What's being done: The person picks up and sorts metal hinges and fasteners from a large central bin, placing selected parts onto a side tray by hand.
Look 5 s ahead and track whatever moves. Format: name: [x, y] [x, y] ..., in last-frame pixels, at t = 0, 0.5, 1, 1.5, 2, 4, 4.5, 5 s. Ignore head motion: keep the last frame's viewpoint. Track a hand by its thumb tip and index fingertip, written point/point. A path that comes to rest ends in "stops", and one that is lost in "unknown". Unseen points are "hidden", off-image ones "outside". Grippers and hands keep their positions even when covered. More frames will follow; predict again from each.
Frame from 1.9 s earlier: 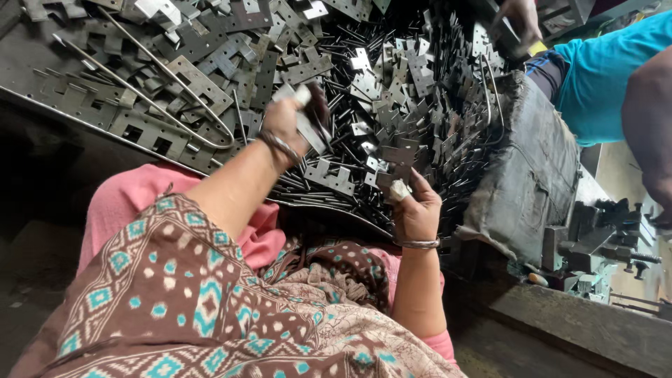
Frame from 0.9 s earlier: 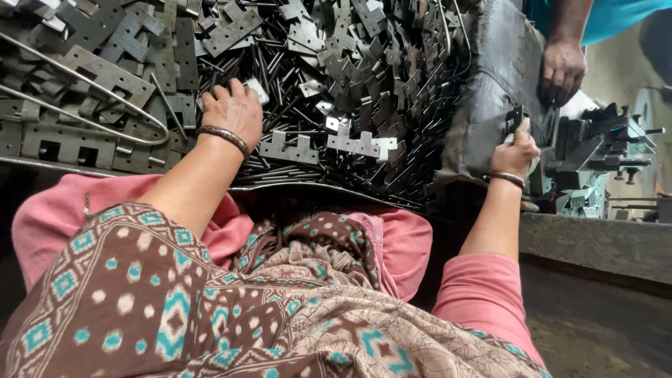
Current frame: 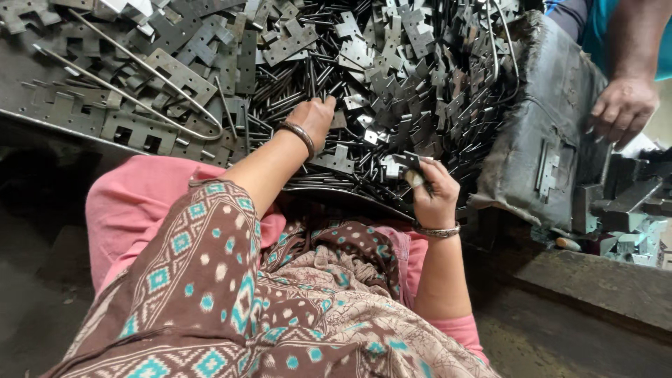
notched steel hinge leaf: [284, 88] [307, 109] [388, 141] [555, 149] [550, 160] hidden hidden hidden
notched steel hinge leaf: [404, 167] [420, 147] [395, 141] [558, 151] [556, 163] hidden hidden hidden
notched steel hinge leaf: hidden hidden hidden hidden [269, 71] [522, 140] [569, 155] [549, 174]
notched steel hinge leaf: [336, 160] [336, 160] [336, 160] [336, 160] [316, 154] [525, 144] [571, 158] [553, 177]
left hand: [317, 126]/[322, 105] [326, 91]/[329, 94] [349, 120]/[332, 96] [250, 68]/[237, 49] [253, 73]/[256, 57] unknown
right hand: [412, 171]/[414, 160] [420, 160]/[426, 142] [406, 156]/[415, 127] [549, 164]/[566, 137] [328, 172]/[317, 142] [526, 163]/[552, 140] [575, 167]/[592, 146] [362, 149]/[364, 141]

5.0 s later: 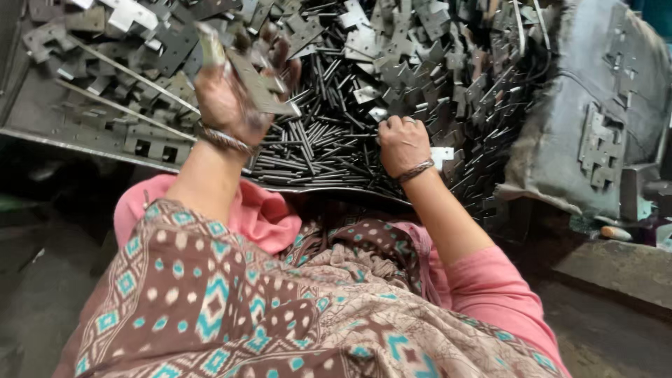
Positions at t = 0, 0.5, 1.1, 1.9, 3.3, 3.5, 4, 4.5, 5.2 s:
notched steel hinge leaf: [259, 84] [301, 123] [341, 161] [525, 129] [588, 145] hidden hidden hidden hidden
notched steel hinge leaf: hidden [397, 114] [373, 178] [529, 133] [593, 147] hidden hidden hidden hidden
notched steel hinge leaf: hidden hidden hidden hidden [274, 110] [292, 109] [316, 135] [352, 161] [590, 121]
shiny steel hinge leaf: [437, 158] [437, 158] [437, 158] [437, 158] [392, 174] [385, 178] [425, 176] [358, 163] [591, 123]
left hand: [241, 42]/[257, 42] [284, 145]/[286, 141] [348, 130]/[368, 142] [253, 140]/[228, 105] [251, 71]/[262, 70] [300, 111]/[310, 92] [328, 143]/[335, 131] [364, 144]/[373, 149] [257, 77]/[256, 72]
right hand: [383, 137]/[384, 129] [434, 115]/[433, 105] [407, 157]/[380, 146] [514, 149]/[541, 123] [394, 173]/[406, 155] [377, 182]/[384, 166] [440, 157]/[436, 152] [363, 186]/[359, 154] [575, 128]/[600, 98]

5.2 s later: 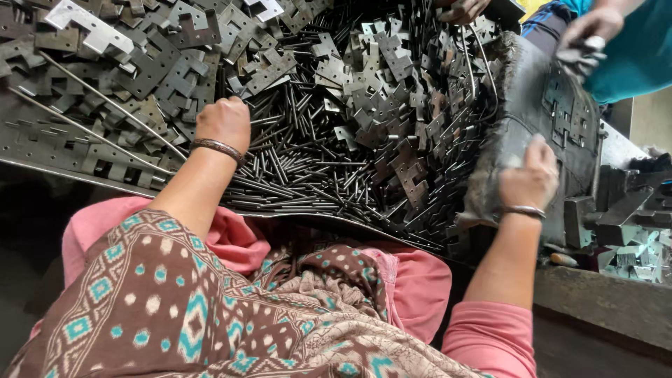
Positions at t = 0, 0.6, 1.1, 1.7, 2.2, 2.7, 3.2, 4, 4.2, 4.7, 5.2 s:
notched steel hinge leaf: [528, 158] [522, 170] [522, 170] [522, 170] [522, 170] hidden hidden hidden hidden hidden hidden
notched steel hinge leaf: hidden [251, 99] [220, 106] [296, 171] [356, 162] [533, 160] [541, 160] [540, 187] [540, 187] [540, 187] hidden
notched steel hinge leaf: hidden [359, 126] [393, 176] [300, 173] [359, 164] [537, 164] [543, 163] [544, 189] [544, 189] [544, 189] hidden
notched steel hinge leaf: hidden hidden hidden hidden hidden hidden hidden [247, 110] [225, 135] [182, 67] [173, 91]
dark steel hinge leaf: hidden hidden hidden hidden hidden hidden hidden [389, 175] [377, 182] [374, 186] [374, 187]
left hand: [231, 112]/[230, 107] [249, 117]/[250, 106] [245, 103]/[237, 105] [321, 161]/[317, 151] [209, 101]/[178, 41] [198, 129]/[178, 90] [277, 161]/[266, 144] [204, 95]/[196, 84] [242, 143]/[244, 124] [159, 104]/[142, 80] [208, 115]/[207, 95]
right hand: [520, 162]/[537, 137] [373, 122]/[360, 113] [410, 169]/[416, 145] [311, 178]/[313, 145] [370, 190]/[370, 159] [527, 175]/[542, 155] [555, 163]/[560, 150] [385, 183]/[387, 176] [379, 184]/[397, 169] [375, 192]/[383, 185] [380, 196]/[382, 181]

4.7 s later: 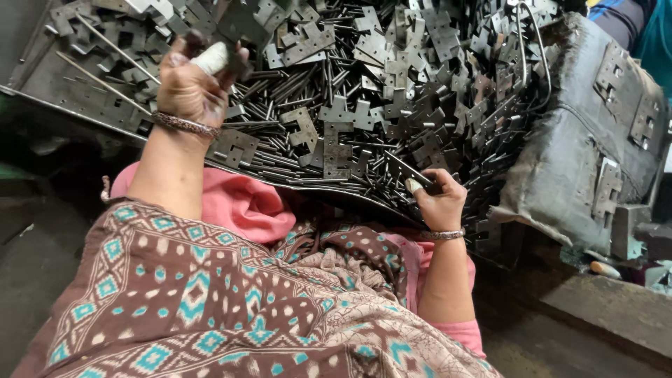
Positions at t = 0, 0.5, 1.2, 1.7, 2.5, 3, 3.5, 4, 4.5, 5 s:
notched steel hinge leaf: [239, 29] [228, 55] [327, 148] [515, 149] [594, 166] hidden hidden hidden hidden hidden
dark steel hinge leaf: [413, 173] [414, 174] [391, 156] [517, 153] [600, 168] hidden hidden hidden hidden hidden
notched steel hinge leaf: hidden hidden hidden hidden [266, 74] [247, 73] [232, 72] [364, 153] [610, 159] [594, 165]
dark steel hinge leaf: hidden hidden hidden hidden [431, 146] [442, 148] [418, 172] [369, 162] [614, 162] [601, 168]
left hand: [213, 68]/[198, 41] [260, 82]/[259, 62] [333, 130]/[353, 124] [352, 146]/[337, 111] [239, 24]/[258, 27] [281, 97]/[279, 98] [220, 33]/[236, 37] [360, 150]/[363, 148] [311, 148]/[294, 113] [303, 80]/[304, 69]
right hand: [412, 180]/[422, 173] [418, 184]/[422, 168] [390, 174]/[401, 146] [518, 182]/[528, 156] [419, 155]/[445, 136] [457, 146]/[461, 125] [427, 180]/[426, 157] [368, 185]/[378, 153] [609, 180]/[635, 162] [434, 116]/[462, 91]

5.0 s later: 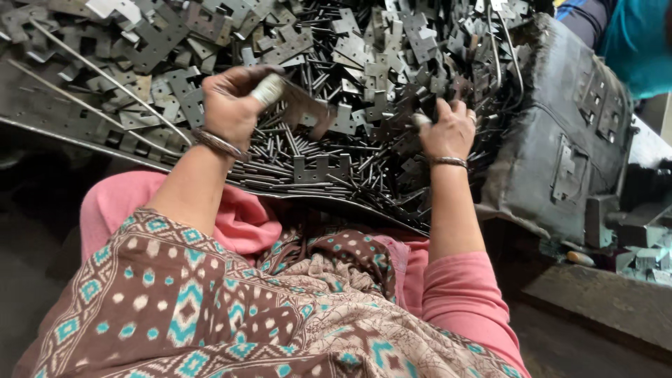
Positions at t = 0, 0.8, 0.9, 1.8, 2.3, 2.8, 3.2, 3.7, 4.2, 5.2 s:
notched steel hinge leaf: [299, 105] [260, 76] [216, 71] [286, 121] [384, 150] [565, 153] [563, 160] hidden hidden hidden
dark steel hinge leaf: hidden [399, 173] [399, 174] [392, 157] [384, 153] [567, 155] [568, 162] hidden hidden hidden
notched steel hinge leaf: hidden hidden hidden hidden hidden hidden [253, 63] [304, 104] [286, 111] [564, 166]
notched steel hinge leaf: [333, 119] [333, 119] [333, 119] [333, 119] [333, 119] [333, 119] [333, 119] [364, 128] [383, 136] [568, 168]
left hand: [281, 86]/[282, 74] [247, 61]/[251, 50] [194, 35]/[215, 17] [309, 107]/[314, 97] [337, 157]/[331, 134] [208, 126]/[206, 113] [264, 80]/[268, 66] [292, 105]/[294, 100] [302, 98]/[313, 89] [302, 175]/[300, 166]
right hand: [415, 121]/[441, 96] [402, 183]/[407, 169] [404, 183]/[410, 169] [398, 173]/[405, 149] [405, 170]/[405, 139] [558, 176]/[583, 149] [344, 138]/[340, 99] [375, 144]/[369, 127] [389, 157]/[396, 135] [548, 164]/[573, 145]

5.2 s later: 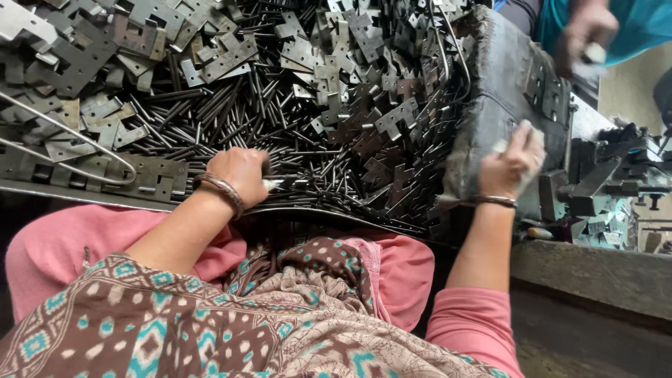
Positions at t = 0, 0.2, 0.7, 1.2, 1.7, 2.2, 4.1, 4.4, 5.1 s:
notched steel hinge leaf: hidden hidden hidden [266, 125] [332, 145] [521, 135] hidden hidden hidden
notched steel hinge leaf: [398, 119] [398, 119] [402, 140] [380, 167] [345, 158] [533, 140] hidden hidden hidden
left hand: [267, 183]/[264, 174] [274, 141]/[273, 131] [271, 131]/[272, 119] [283, 103]/[285, 104] [316, 170]/[323, 145] [297, 188]/[293, 149] unknown
right hand: [508, 144]/[528, 123] [408, 137]/[403, 99] [408, 140]/[410, 131] [388, 164]/[390, 145] [354, 166]/[361, 131] [501, 153]/[509, 138] [348, 196]/[342, 183] [324, 190]/[318, 171] [382, 162]/[386, 154]

